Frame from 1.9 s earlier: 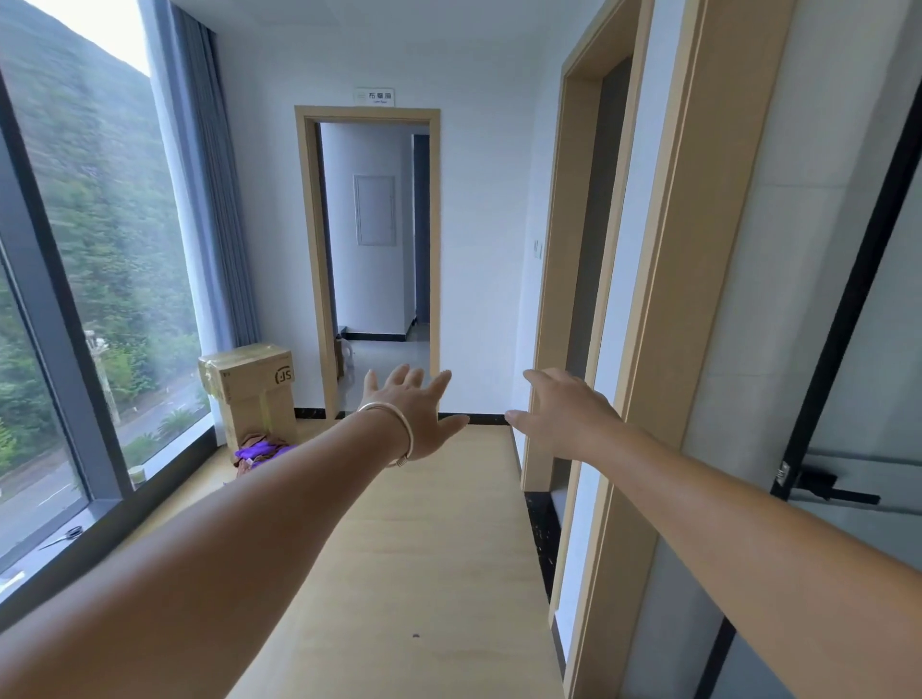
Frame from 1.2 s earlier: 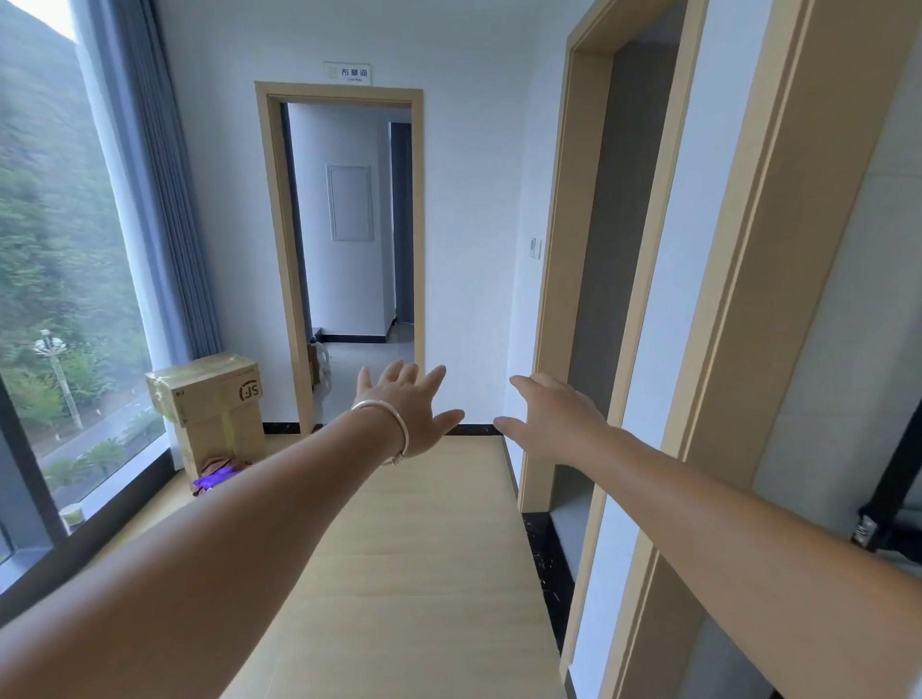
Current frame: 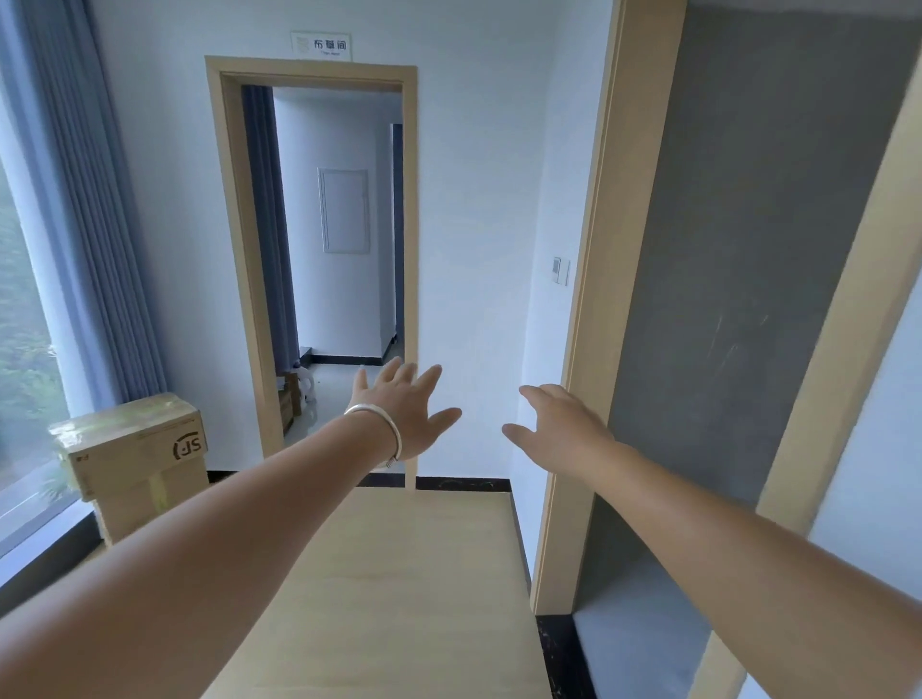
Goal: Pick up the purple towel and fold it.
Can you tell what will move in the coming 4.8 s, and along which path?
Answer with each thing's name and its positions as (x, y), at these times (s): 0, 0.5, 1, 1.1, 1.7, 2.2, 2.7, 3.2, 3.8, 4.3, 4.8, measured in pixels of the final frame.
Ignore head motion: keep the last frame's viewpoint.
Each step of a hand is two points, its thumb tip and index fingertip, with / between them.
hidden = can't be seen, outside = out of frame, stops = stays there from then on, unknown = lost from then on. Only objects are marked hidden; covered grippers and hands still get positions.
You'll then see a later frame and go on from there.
left hand: (456, 406)/(437, 361) (431, 362)/(420, 335) (437, 318)/(426, 299) (438, 319)/(428, 302) (428, 289)/(422, 278) (369, 294)/(359, 284) (278, 298)/(258, 289) (184, 349)/(155, 347) (141, 451)/(119, 463) (151, 543)/(132, 557) (129, 580)/(113, 580)
right hand: (506, 419)/(523, 380) (464, 368)/(477, 346) (465, 318)/(474, 303) (467, 316)/(475, 301) (451, 290)/(459, 279) (389, 290)/(392, 281) (296, 291)/(290, 282) (213, 340)/(199, 333) (172, 427)/(162, 426) (175, 516)/(166, 516) (154, 568)/(149, 564)

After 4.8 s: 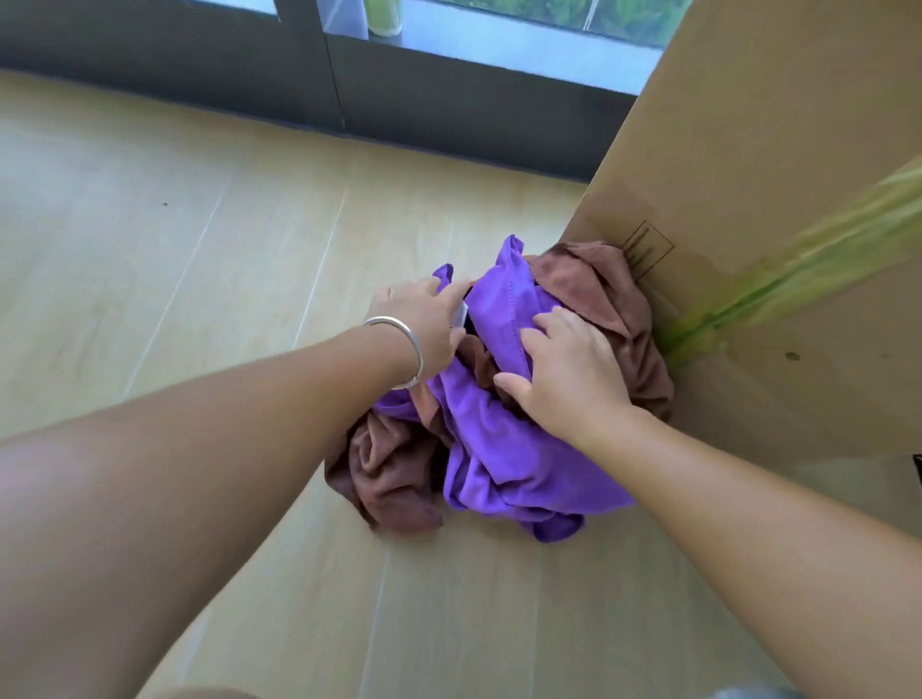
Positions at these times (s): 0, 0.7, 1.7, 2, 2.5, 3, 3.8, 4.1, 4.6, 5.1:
purple towel: (507, 307) hidden hidden hidden hidden hidden hidden hidden outside outside
left hand: (462, 322)/(466, 276) outside unknown

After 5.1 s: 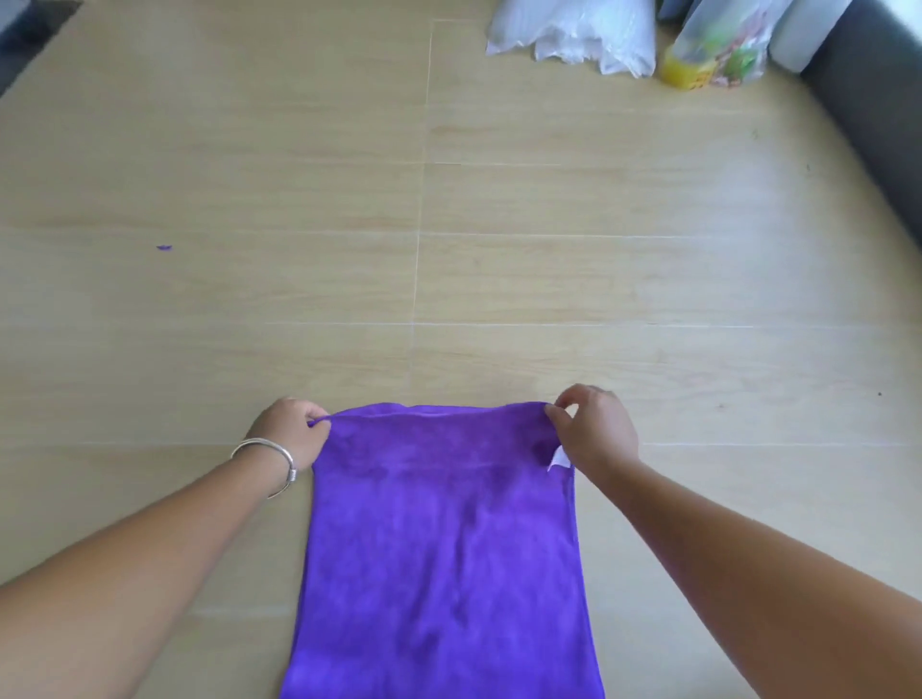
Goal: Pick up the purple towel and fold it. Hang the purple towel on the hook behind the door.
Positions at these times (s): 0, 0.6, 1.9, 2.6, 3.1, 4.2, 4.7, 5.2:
purple towel: (444, 548) (448, 501) (444, 522) hidden hidden hidden hidden hidden
left hand: (322, 422)/(322, 422) (409, 524)/(405, 473) (242, 554)/(293, 473) unknown
right hand: (555, 403)/(557, 402) (493, 507)/(492, 454) (641, 530)/(620, 487) unknown

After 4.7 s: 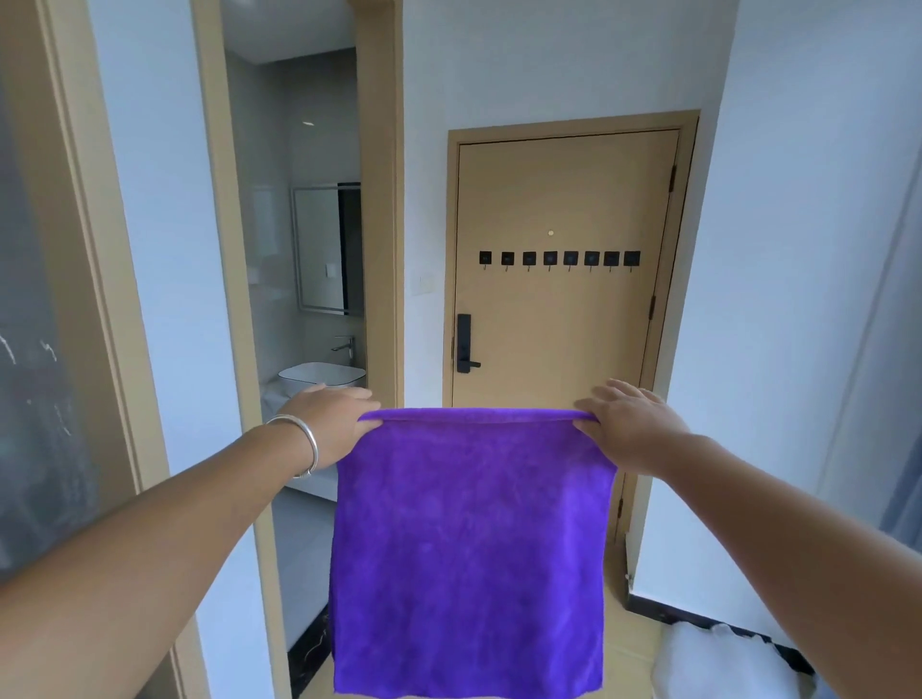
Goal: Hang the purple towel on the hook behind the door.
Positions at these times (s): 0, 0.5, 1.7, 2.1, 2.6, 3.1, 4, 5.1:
purple towel: (470, 548) (509, 380) (432, 312) (449, 304) (461, 289) (450, 282) (467, 270) (469, 271)
left hand: (378, 409)/(366, 426) (425, 355)/(418, 359) (414, 320)/(416, 321) (428, 305)/(428, 304) (443, 296)/(443, 296) (450, 286)/(448, 290) (452, 270)/(460, 263) (475, 289)/(479, 287)
right hand: (574, 416)/(570, 406) (562, 352)/(560, 350) (494, 320)/(497, 324) (498, 306)/(499, 310) (504, 297)/(505, 301) (501, 286)/(504, 291) (504, 267)/(503, 270) (490, 287)/(488, 281)

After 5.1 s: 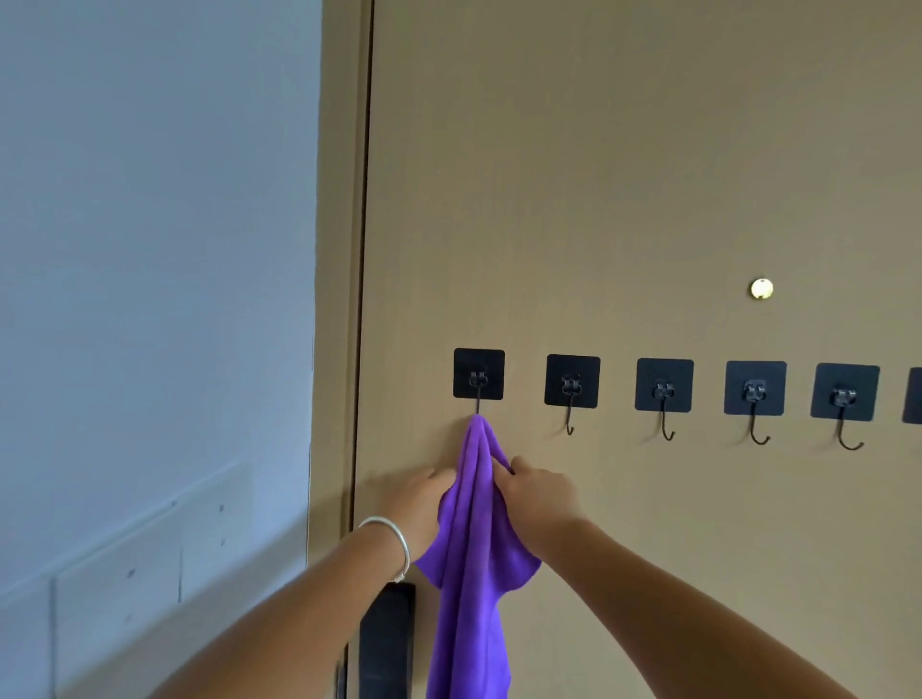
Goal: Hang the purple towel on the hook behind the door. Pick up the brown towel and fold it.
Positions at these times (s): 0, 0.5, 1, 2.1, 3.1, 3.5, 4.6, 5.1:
left hand: (441, 499)/(454, 486) (422, 461)/(448, 433) (660, 517)/(674, 471) unknown
right hand: (506, 492)/(491, 457) (549, 520)/(530, 493) (799, 583)/(785, 539) unknown

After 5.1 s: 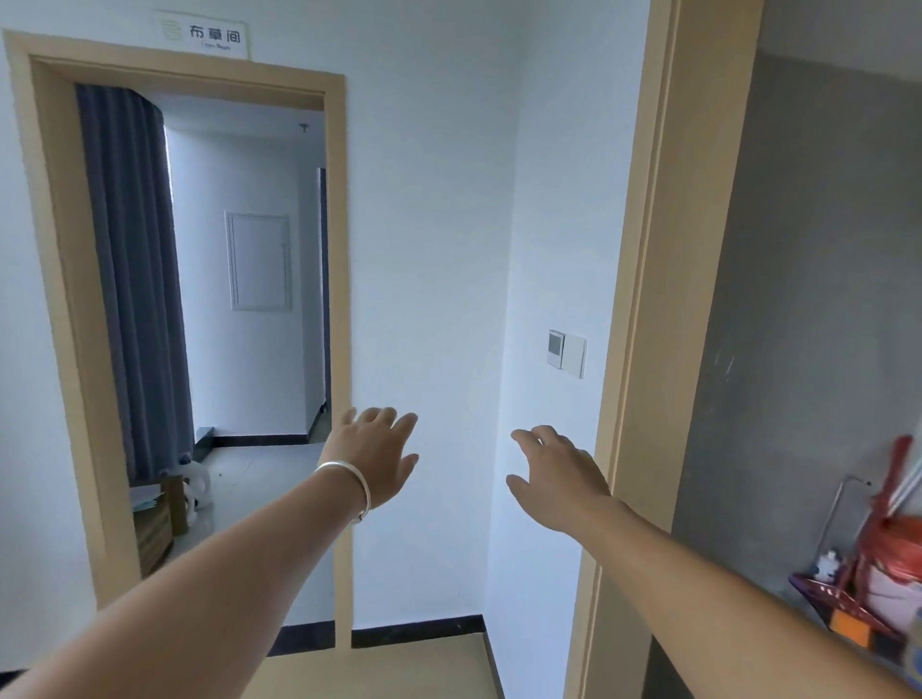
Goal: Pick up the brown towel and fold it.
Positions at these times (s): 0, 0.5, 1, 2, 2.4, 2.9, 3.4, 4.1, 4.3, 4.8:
left hand: (414, 451)/(410, 416) (395, 395)/(391, 372) (288, 383)/(280, 366) outside outside outside outside outside outside outside
right hand: (511, 470)/(515, 431) (466, 404)/(470, 378) (359, 382)/(357, 366) (55, 442)/(33, 424) outside outside outside outside outside outside

